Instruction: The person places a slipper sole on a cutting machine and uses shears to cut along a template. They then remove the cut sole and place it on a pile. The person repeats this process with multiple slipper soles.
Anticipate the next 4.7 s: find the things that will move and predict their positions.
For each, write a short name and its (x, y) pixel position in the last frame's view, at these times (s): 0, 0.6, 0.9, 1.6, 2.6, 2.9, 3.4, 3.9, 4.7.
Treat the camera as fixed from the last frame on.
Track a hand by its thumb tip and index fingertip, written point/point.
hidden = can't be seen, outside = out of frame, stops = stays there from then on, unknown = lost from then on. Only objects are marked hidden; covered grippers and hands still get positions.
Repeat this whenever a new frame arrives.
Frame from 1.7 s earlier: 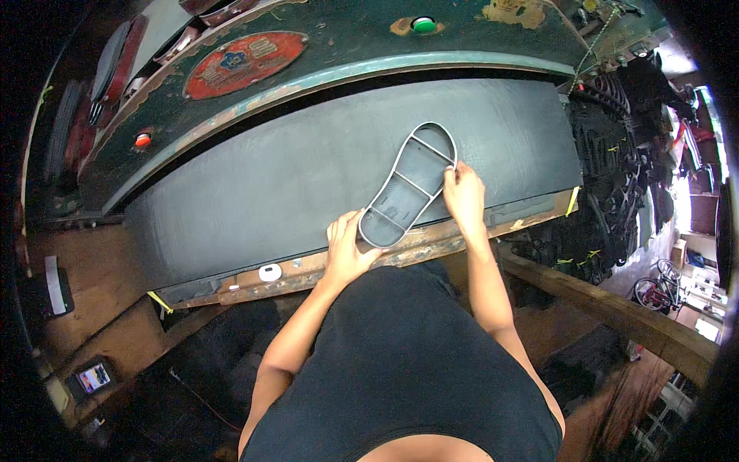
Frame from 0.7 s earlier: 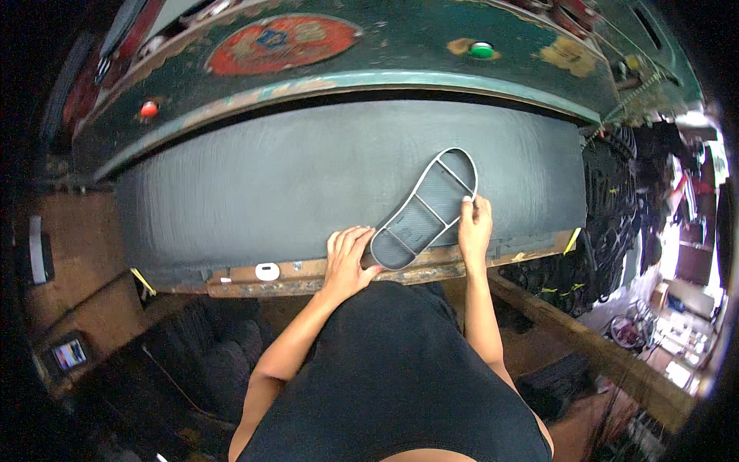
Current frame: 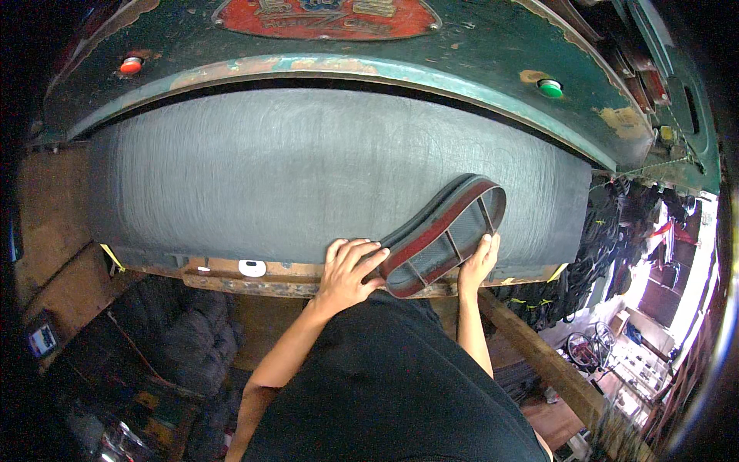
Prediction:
red metal sole-shaped cutting die: (445, 240) (442, 243) (442, 232) (375, 133) hidden hidden hidden hidden hidden
red metal sole-shaped cutting die: hidden hidden hidden hidden hidden hidden (534, 272) (490, 245) (449, 232)
left hand: (381, 284)/(387, 251) (373, 283)/(382, 255) (391, 301)/(388, 257) (337, 369)/(306, 352) unknown
right hand: (489, 237)/(483, 232) (486, 240)/(480, 233) (487, 230)/(488, 223) (504, 237)/(492, 226) (431, 267)/(436, 256) (420, 282)/(436, 274) (433, 267)/(429, 258) (455, 273)/(451, 266) (424, 246)/(423, 250)

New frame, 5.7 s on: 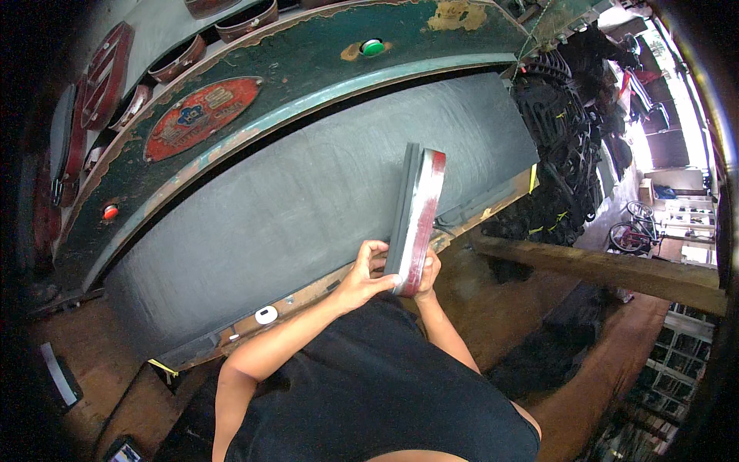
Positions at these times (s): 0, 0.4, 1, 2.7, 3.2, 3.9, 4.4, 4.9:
red metal sole-shaped cutting die: (423, 222) (410, 223) (340, 191) hidden hidden (169, 17) stops
gray rubber slipper soles: (404, 214) (385, 215) (256, 229) (295, 295) (320, 291) (66, 366) hidden hidden
left hand: (399, 279)/(385, 248) (369, 274)/(366, 243) (239, 287)/(237, 270) (313, 373)/(286, 368) (316, 359)/(296, 359) (98, 433)/(98, 417) unknown
right hand: (429, 258)/(405, 244) (423, 261)/(398, 253) (344, 316)/(341, 267) (209, 324)/(178, 281) (313, 257)/(306, 239) (305, 302)/(304, 304) (283, 297)/(283, 296) (285, 304)/(287, 305)

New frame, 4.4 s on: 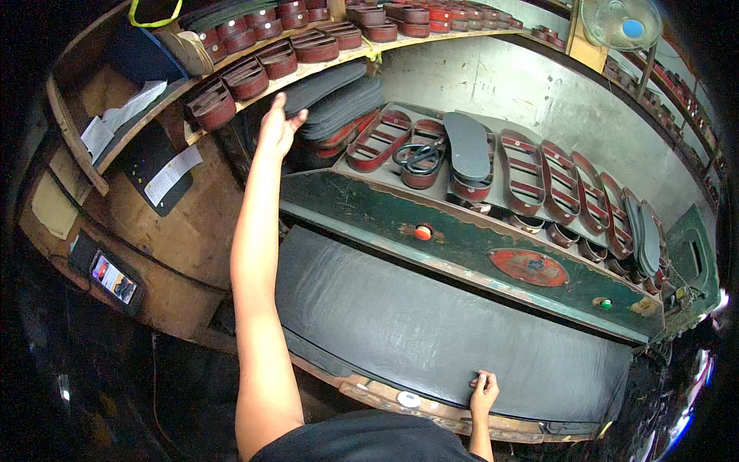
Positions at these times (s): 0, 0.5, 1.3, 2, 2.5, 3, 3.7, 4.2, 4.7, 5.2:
gray rubber slipper soles: (323, 87) (344, 87) (344, 87) hidden hidden hidden hidden hidden hidden hidden
left hand: (282, 94)/(293, 98) (339, 123)/(321, 91) (482, 310)/(484, 299) outside outside unknown
right hand: (482, 375)/(477, 375) (481, 380)/(476, 382) (509, 433)/(512, 427) outside outside unknown

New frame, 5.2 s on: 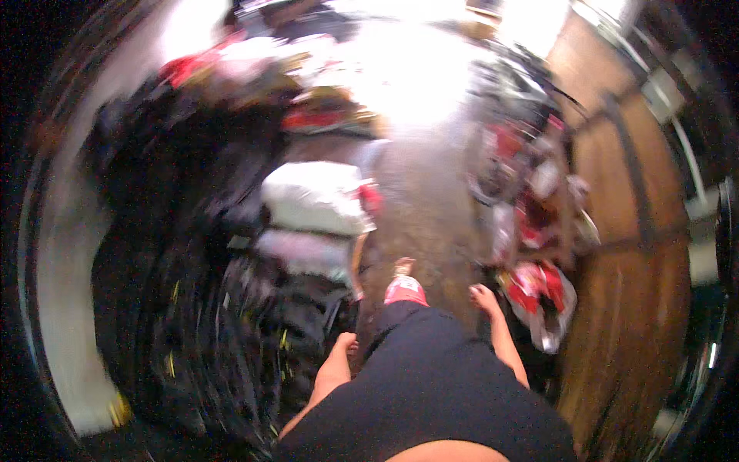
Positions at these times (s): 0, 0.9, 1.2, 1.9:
left hand: (353, 334)/(355, 339) (611, 26)/(611, 32) unknown

